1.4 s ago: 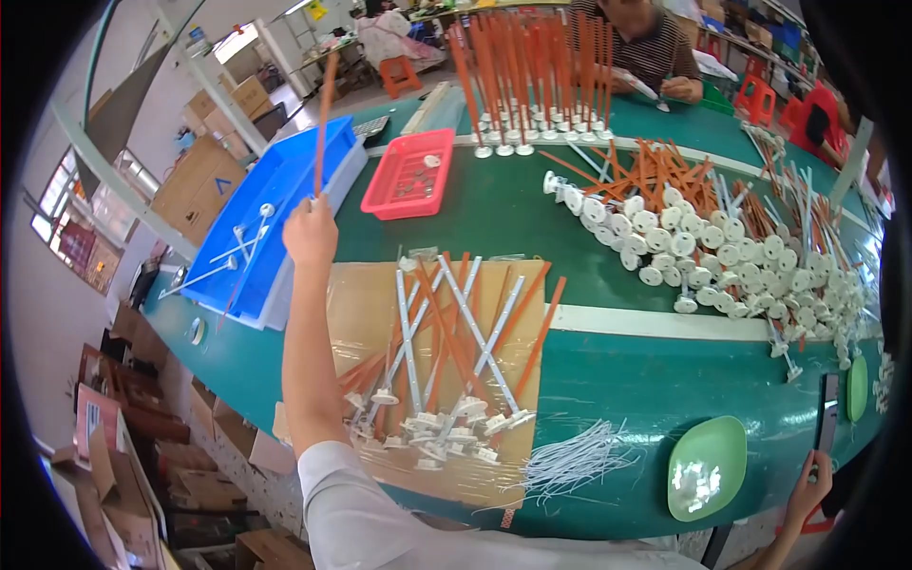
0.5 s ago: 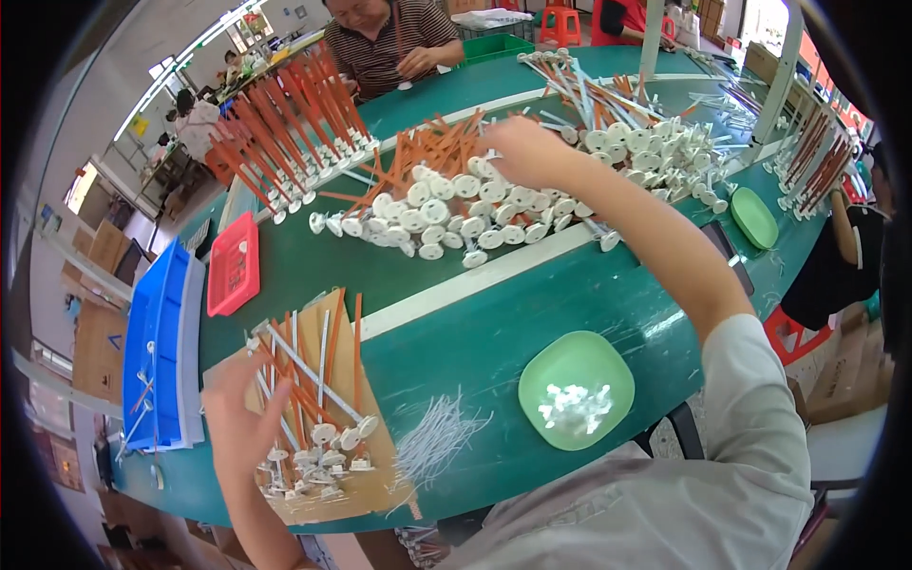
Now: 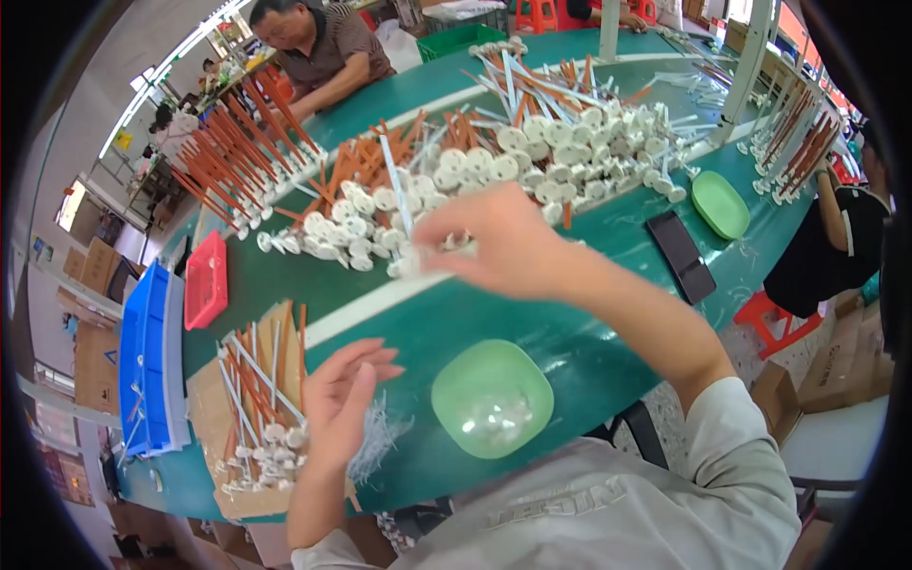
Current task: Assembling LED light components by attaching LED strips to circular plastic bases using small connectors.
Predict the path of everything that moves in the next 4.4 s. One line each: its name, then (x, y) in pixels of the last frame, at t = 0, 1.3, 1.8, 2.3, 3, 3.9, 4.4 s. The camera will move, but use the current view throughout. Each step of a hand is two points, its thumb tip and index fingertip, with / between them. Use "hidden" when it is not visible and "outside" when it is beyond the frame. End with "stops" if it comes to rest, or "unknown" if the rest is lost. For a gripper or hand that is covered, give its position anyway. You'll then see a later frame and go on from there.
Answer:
LED strip with round white base: (399, 197) (431, 412) (438, 429) (453, 428) (506, 431) (386, 388) (399, 390)
left hand: (380, 369)/(384, 342) (495, 502)/(485, 446) (506, 516)/(496, 467) (506, 518)/(498, 460) (529, 489)/(507, 442) (426, 451)/(422, 417) (438, 453)/(434, 419)
right hand: (438, 264)/(426, 245) (527, 498)/(522, 496) (509, 496)/(512, 491) (513, 488)/(501, 475) (553, 460)/(541, 452) (495, 384)/(481, 377) (492, 387)/(481, 381)

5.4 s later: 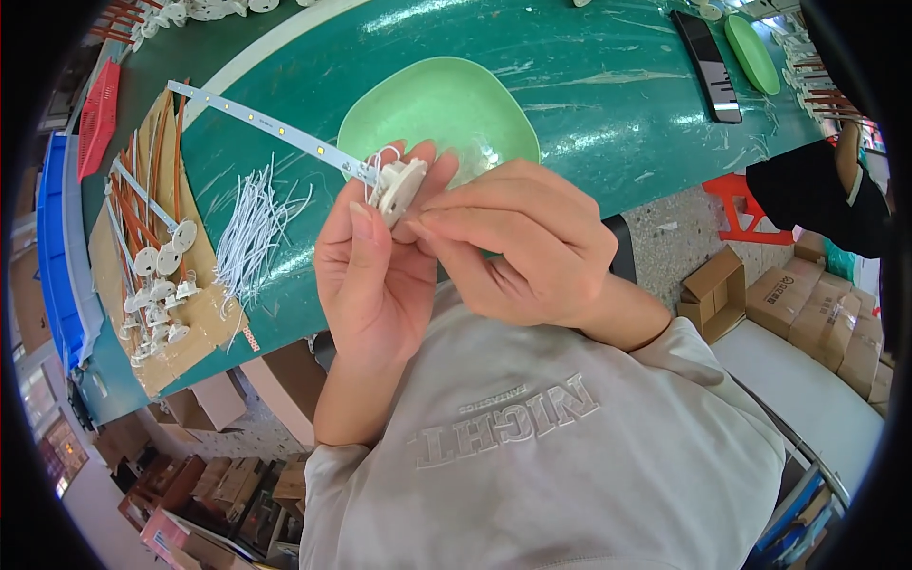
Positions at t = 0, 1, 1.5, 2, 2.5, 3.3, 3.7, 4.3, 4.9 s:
LED strip with round white base: (302, 141) (322, 153) (307, 156) (377, 177) (376, 173) (470, 183) (521, 172) (492, 192) (463, 193)
left hand: (347, 215)/(389, 143) (346, 232)/(403, 160) (343, 226)/(381, 161) (463, 320)/(455, 237) (455, 321)/(443, 244) (476, 333)/(385, 243) (468, 299)/(409, 247) (449, 348)/(417, 261) (437, 336)/(407, 254)
right hand: (438, 210)/(440, 211) (439, 224)/(432, 222) (420, 219)/(421, 216) (439, 259)/(418, 243) (427, 245)/(406, 241) (480, 273)/(458, 263) (480, 272)/(450, 232) (458, 263)/(453, 246) (442, 277)/(434, 263)

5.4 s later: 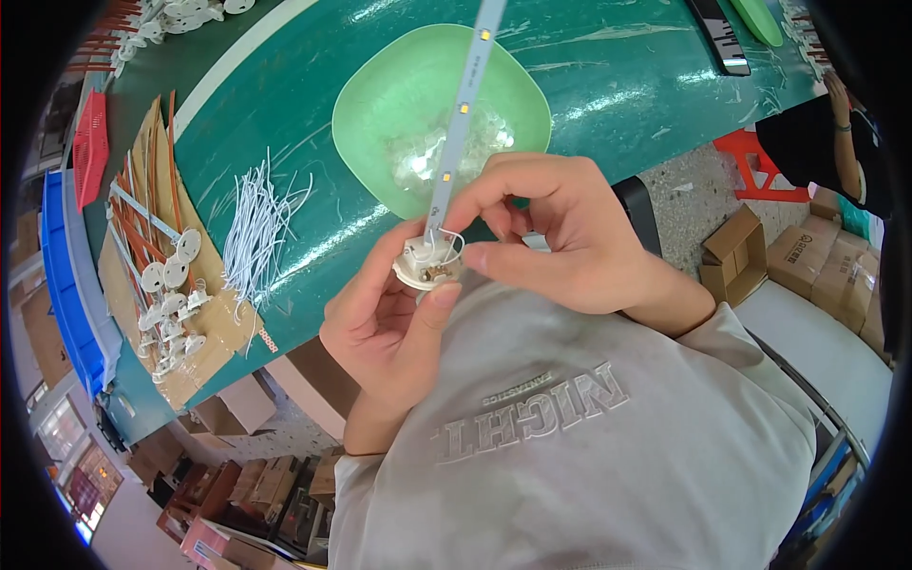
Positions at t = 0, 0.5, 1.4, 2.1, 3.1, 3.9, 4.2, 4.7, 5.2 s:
LED strip with round white base: (455, 142) (477, 167) (121, 288) hidden hidden hidden hidden hidden hidden
LED strip with round white base: hidden hidden hidden outside (305, 43) (310, 81) (338, 108) (309, 137) (334, 177)
left hand: (456, 285)/(409, 215) (455, 268)/(416, 211) (150, 318)/(147, 324) outside (355, 307)/(357, 165) (378, 287)/(404, 190) (409, 259)/(386, 164) (407, 287)/(399, 207) (402, 283)/(389, 207)
right hand: (478, 259)/(460, 232) (462, 257)/(455, 242) (584, 100)/(589, 96) (629, 86)/(637, 93) (459, 251)/(463, 218) (463, 238)/(437, 233) (481, 227)/(476, 216) (524, 304)/(510, 293) (507, 324)/(489, 311)

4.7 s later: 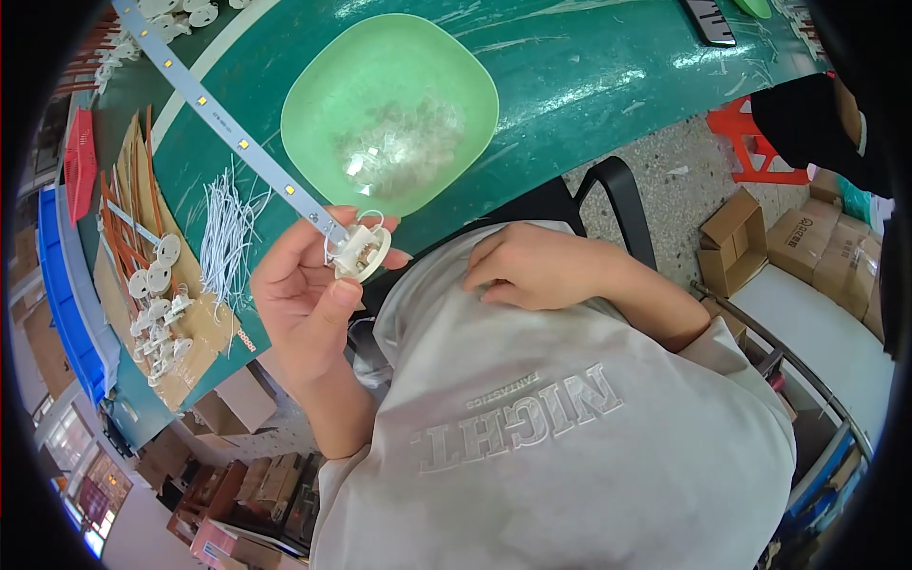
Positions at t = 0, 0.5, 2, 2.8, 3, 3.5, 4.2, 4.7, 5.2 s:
LED strip with round white base: (248, 147) (276, 182) (255, 169) (249, 142) (264, 130) (293, 109) (147, 151) (170, 125) (174, 124)
left hand: (351, 286)/(343, 206) (347, 282)/(335, 207) (350, 316)/(351, 230) (322, 230)/(241, 186) (313, 228)/(230, 192) (320, 221)/(241, 185) (267, 226)/(236, 168) (199, 236)/(235, 122) (189, 250)/(231, 123)
right hand: (496, 297)/(481, 285) (476, 318)/(458, 305) (384, 237)/(359, 229) (397, 136)/(374, 114) (416, 153)/(401, 141) (403, 161)/(388, 151) (391, 134)/(375, 127) (379, 250)/(340, 229) (365, 256)/(351, 240)

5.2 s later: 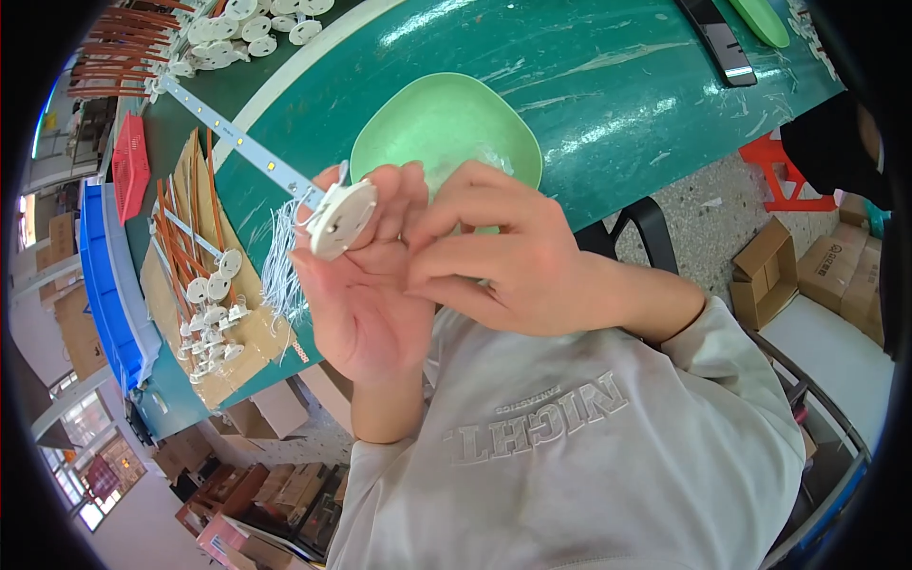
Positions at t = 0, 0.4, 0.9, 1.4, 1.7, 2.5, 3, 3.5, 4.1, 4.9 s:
LED strip with round white base: (268, 164) (246, 218) (289, 228) (289, 215) (314, 231) (170, 298) hidden hidden hidden hidden
LED strip with round white base: hidden hidden hidden hidden hidden hidden hidden (199, 26) (204, 100) (358, 150)
left hand: (280, 272)/(321, 170) (307, 289)/(312, 173) (363, 302)/(351, 174) (365, 338)/(373, 199) (368, 333)/(383, 201) (203, 298)/(193, 297) (167, 286)/(147, 281) (209, 39)/(220, 21) (213, 223)/(195, 201) (448, 319)/(429, 314)
right hand: (429, 289)/(421, 277) (435, 248)/(433, 234) (435, 262)/(433, 246) (445, 288)/(436, 274) (457, 258)/(459, 259) (560, 145)/(561, 135) (616, 122)/(619, 120) (611, 120)/(614, 120) (519, 192)/(516, 180) (478, 310)/(494, 298)

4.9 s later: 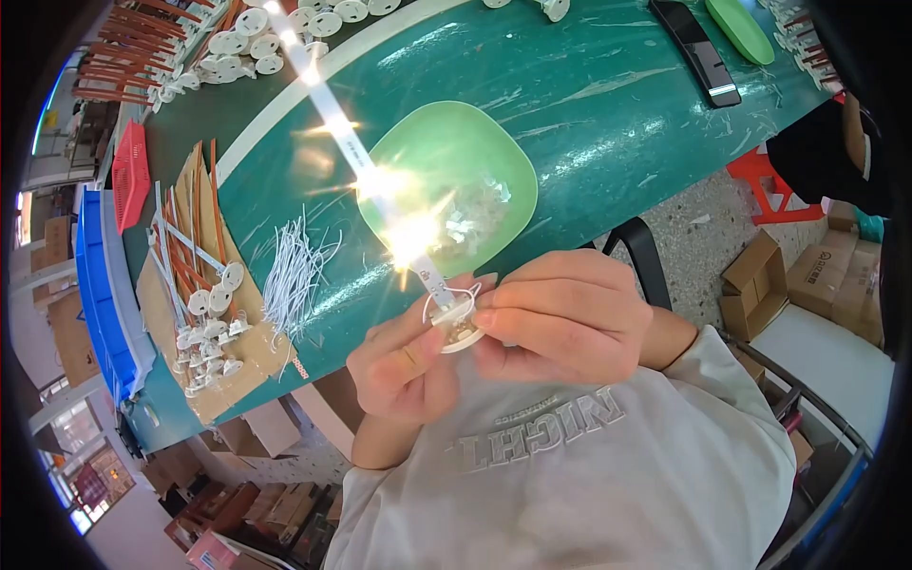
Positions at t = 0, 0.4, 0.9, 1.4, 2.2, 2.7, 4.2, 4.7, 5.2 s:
LED strip with round white base: (368, 174) (354, 183) (372, 194) (332, 218) (379, 201) (317, 197) (328, 276) (326, 281) (313, 271)
left hand: (450, 335)/(434, 329) (443, 333)/(449, 303) (432, 343)/(430, 331) (436, 365)/(430, 344) (452, 342)/(446, 344) (424, 315)/(410, 311) (401, 371)/(374, 269) (420, 402)/(396, 303) (457, 369)/(394, 267)
right hand: (480, 325)/(496, 312) (491, 322)/(496, 322) (498, 325)/(498, 309) (469, 209)/(457, 193) (467, 211)/(459, 201) (451, 220)/(453, 216) (456, 312)/(459, 309) (477, 334)/(467, 331) (481, 329)/(480, 324)

